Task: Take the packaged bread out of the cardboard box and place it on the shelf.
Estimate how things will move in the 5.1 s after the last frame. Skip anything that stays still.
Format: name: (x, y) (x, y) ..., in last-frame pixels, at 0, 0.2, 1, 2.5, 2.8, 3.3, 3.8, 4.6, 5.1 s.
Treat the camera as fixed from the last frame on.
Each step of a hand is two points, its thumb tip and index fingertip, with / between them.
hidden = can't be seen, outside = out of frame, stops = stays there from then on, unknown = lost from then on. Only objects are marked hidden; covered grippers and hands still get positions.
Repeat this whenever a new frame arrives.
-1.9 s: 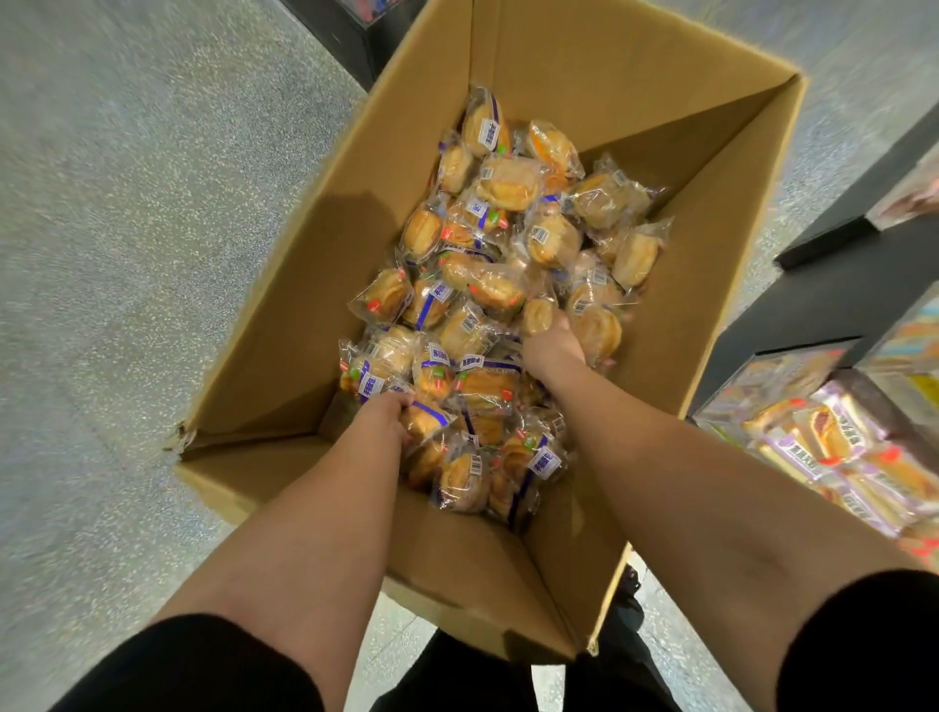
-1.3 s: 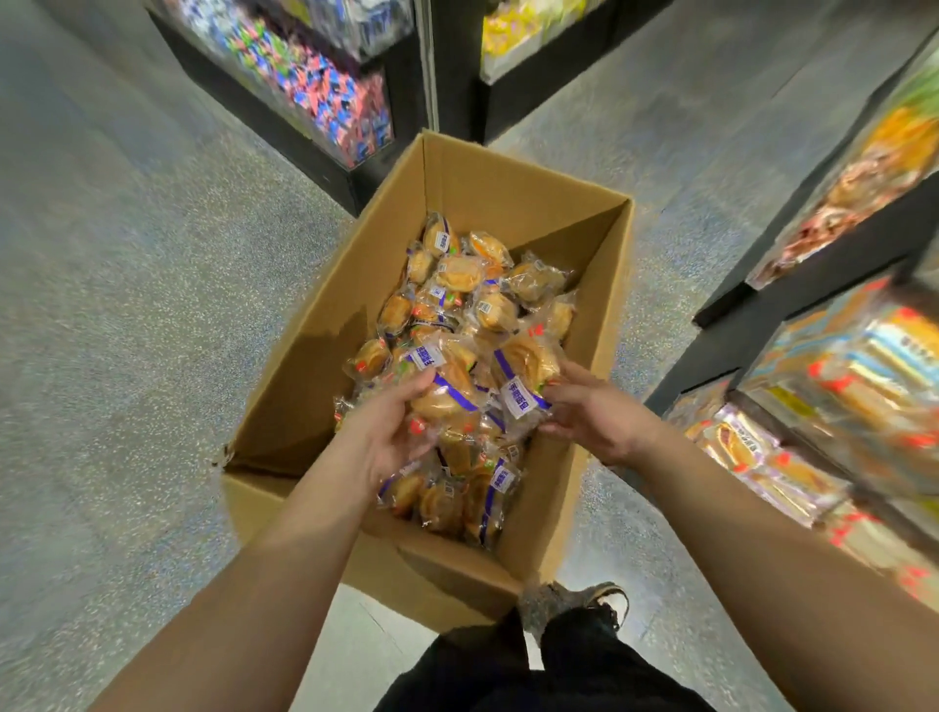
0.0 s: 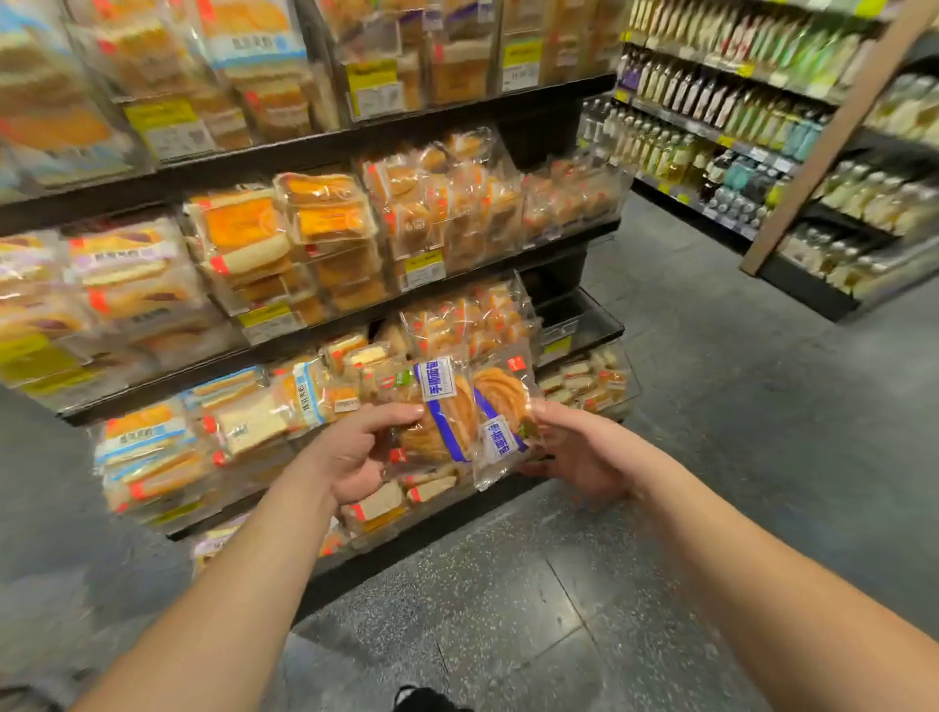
purple-striped bread packet: (436, 413) (494, 360) (546, 182) (538, 144) (521, 146) (517, 146) (516, 144) (547, 140) hidden
purple-striped bread packet: (502, 411) (555, 353) (598, 176) (561, 138) (555, 135) (546, 138) (550, 132) (575, 129) hidden
left hand: (422, 417)/(438, 406) (487, 368)/(494, 357) (551, 190)/(537, 171) (514, 153)/(512, 146) (520, 183)/(516, 179) (521, 177)/(506, 172) (525, 173)/(507, 175) (460, 262)/(458, 267) (225, 654)/(211, 672)
right hand: (521, 412)/(499, 411) (550, 357)/(541, 365) (597, 206)/(603, 198) (550, 160)/(537, 139) (544, 150)/(547, 128) (539, 146)/(542, 143) (545, 155)/(535, 144) (516, 227)/(504, 222) (311, 503)/(284, 499)

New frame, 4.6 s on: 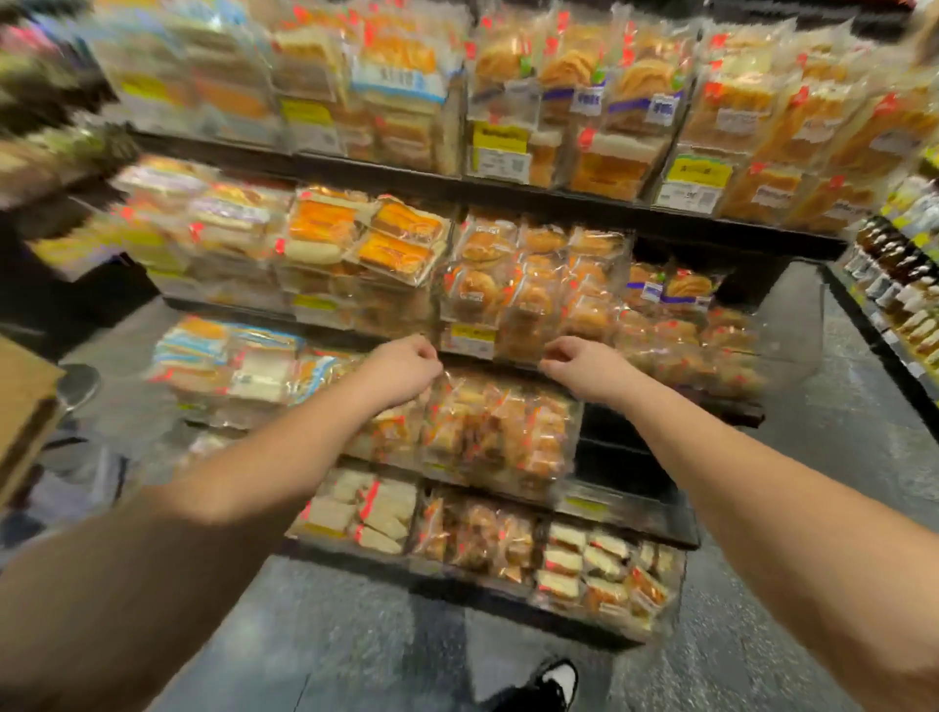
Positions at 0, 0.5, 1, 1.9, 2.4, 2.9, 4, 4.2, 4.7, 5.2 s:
purple-striped bread packet: hidden hidden hidden outside outside outside outside outside (136, 264) (334, 222)
orange-striped bread packet: hidden hidden hidden outside outside outside (54, 288) (117, 285) (254, 315) (413, 305)
left hand: (437, 363)/(440, 365) outside outside outside outside outside outside outside/(78, 307) (83, 267)/(174, 283) (324, 228)/(349, 237)
right hand: (540, 361)/(544, 346) (141, 489)/(143, 466) outside outside outside outside (77, 291)/(67, 281) (131, 300)/(120, 290) (256, 274)/(279, 270) (397, 281)/(424, 292)

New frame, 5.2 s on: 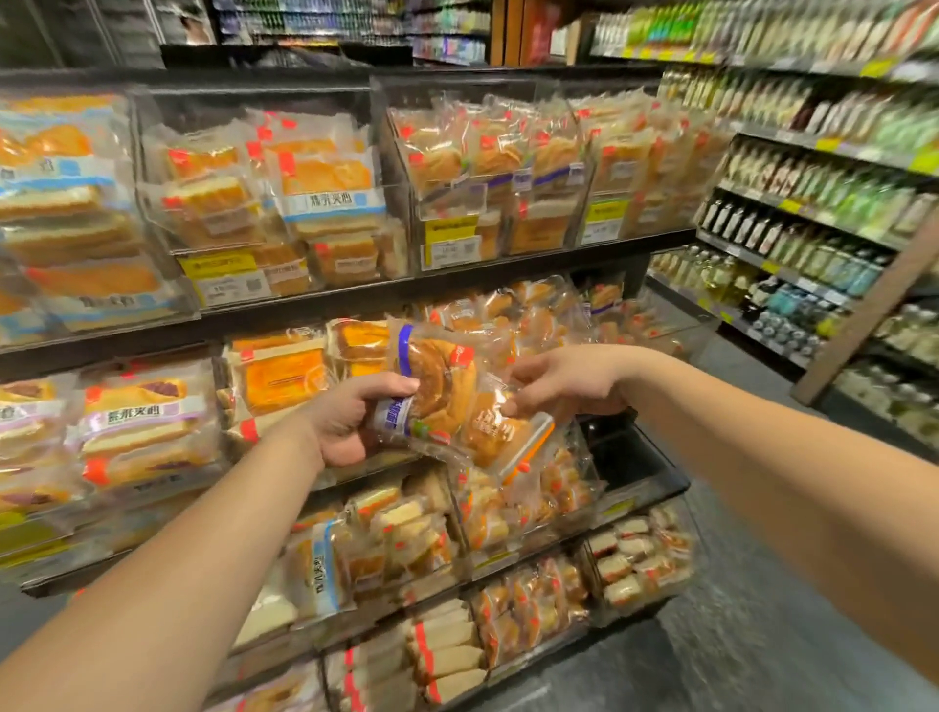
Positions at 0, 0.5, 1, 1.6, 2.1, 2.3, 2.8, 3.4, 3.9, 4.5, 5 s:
purple-striped bread packet: (430, 386) (462, 354) (469, 320) (467, 321) (465, 316) (472, 314) (585, 322) (674, 282) (607, 295) stops
orange-striped bread packet: (503, 426) (567, 350) (522, 303) (507, 317) stops
left hand: (436, 399)/(440, 394) (464, 351)/(461, 355) (469, 321)/(469, 322) (462, 324)/(458, 328) (464, 321)/(457, 325) (476, 316)/(468, 323) (594, 309)/(573, 313) (658, 305)/(641, 307) (610, 316)/(602, 313) (609, 313)/(576, 303) (614, 309)/(580, 307)
right hand: (501, 411)/(511, 408) (571, 339)/(575, 350) (539, 289)/(554, 298) (514, 322)/(504, 303) (502, 329)/(487, 299) (514, 291)/(503, 278) (600, 306)/(593, 298) (674, 295)/(667, 286) (601, 310)/(585, 294) (592, 302)/(600, 296) (591, 306)/(605, 298)

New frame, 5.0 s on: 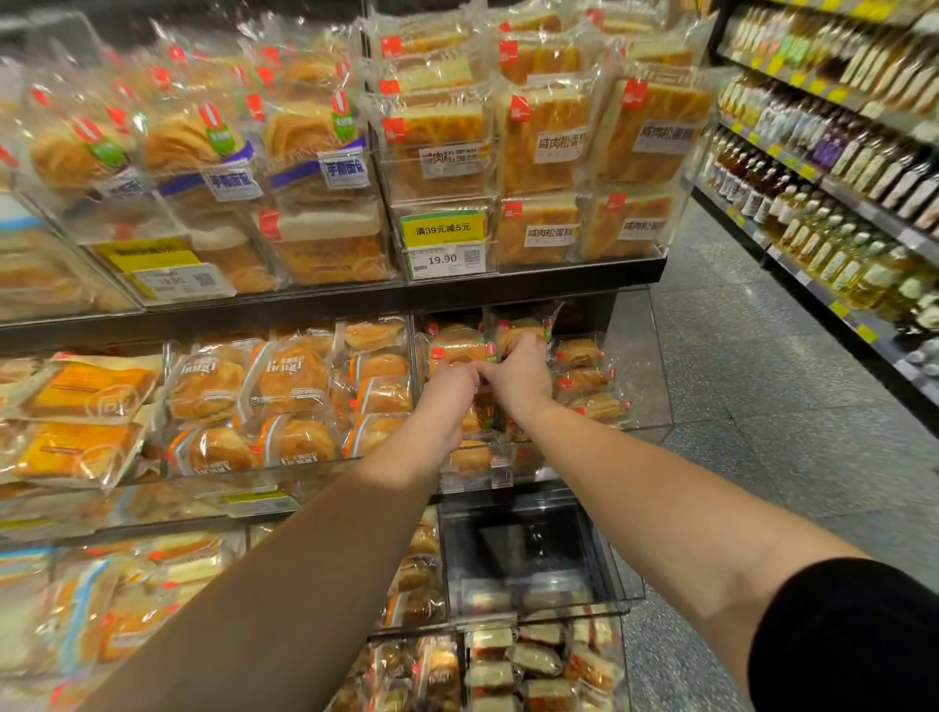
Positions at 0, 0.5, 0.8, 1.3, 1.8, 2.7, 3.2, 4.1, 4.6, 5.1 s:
left hand: (476, 383)/(449, 362) (415, 383)/(425, 381) (97, 590)/(125, 571) outside outside outside outside outside outside outside
right hand: (473, 361)/(508, 348) (471, 384)/(482, 365) (269, 530)/(298, 497) outside outside outside outside outside outside outside

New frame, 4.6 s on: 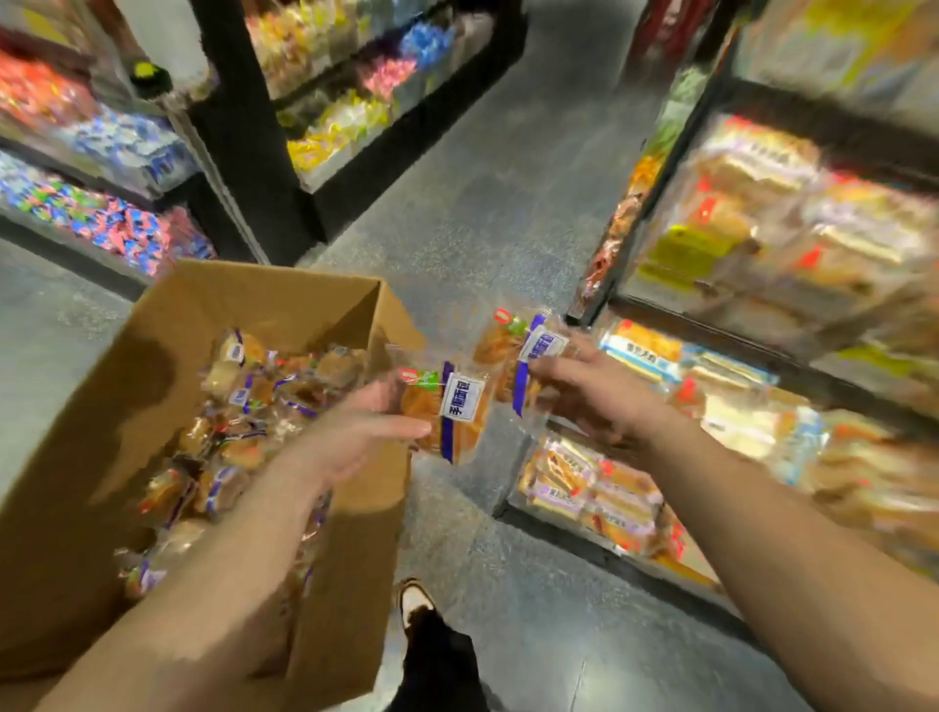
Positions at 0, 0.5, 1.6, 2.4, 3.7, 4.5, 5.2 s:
purple-striped bread packet: (445, 408) outside outside outside outside outside outside
purple-striped bread packet: (521, 354) outside outside outside outside outside outside
left hand: (428, 447)/(435, 397) outside outside outside outside outside outside
right hand: (532, 375)/(528, 360) outside outside outside outside outside outside

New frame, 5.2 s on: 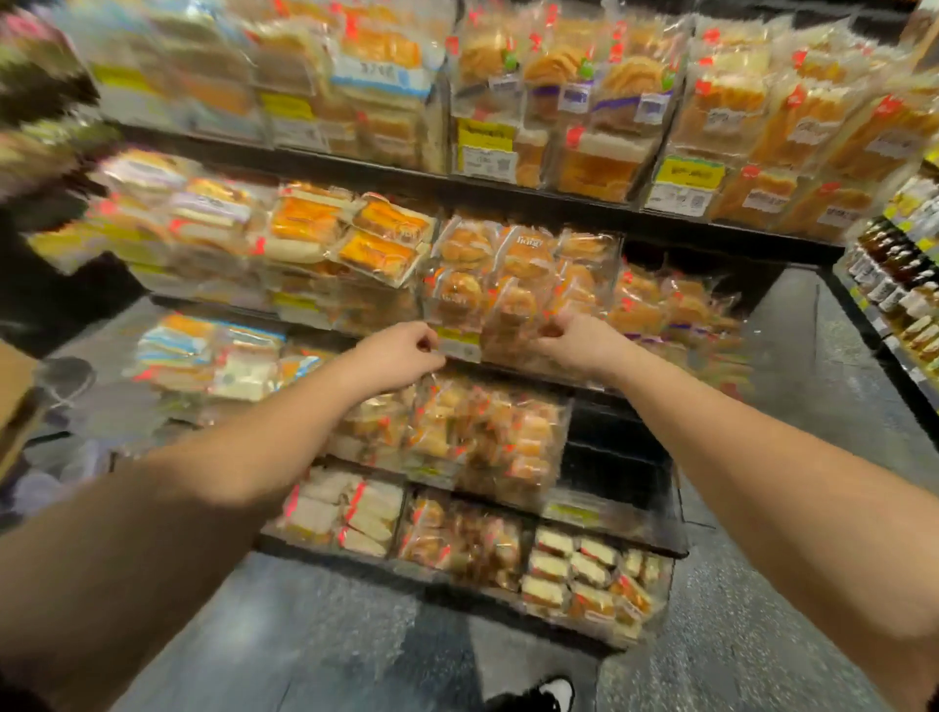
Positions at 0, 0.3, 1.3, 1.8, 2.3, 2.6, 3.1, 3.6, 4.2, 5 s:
purple-striped bread packet: hidden hidden hidden outside outside outside outside outside outside (182, 618)
left hand: (448, 356)/(439, 347) (156, 480)/(159, 467) outside outside outside outside outside outside outside (162, 639)/(220, 565)
right hand: (526, 340)/(534, 326) (270, 454)/(278, 427) outside outside outside outside outside outside outside outside

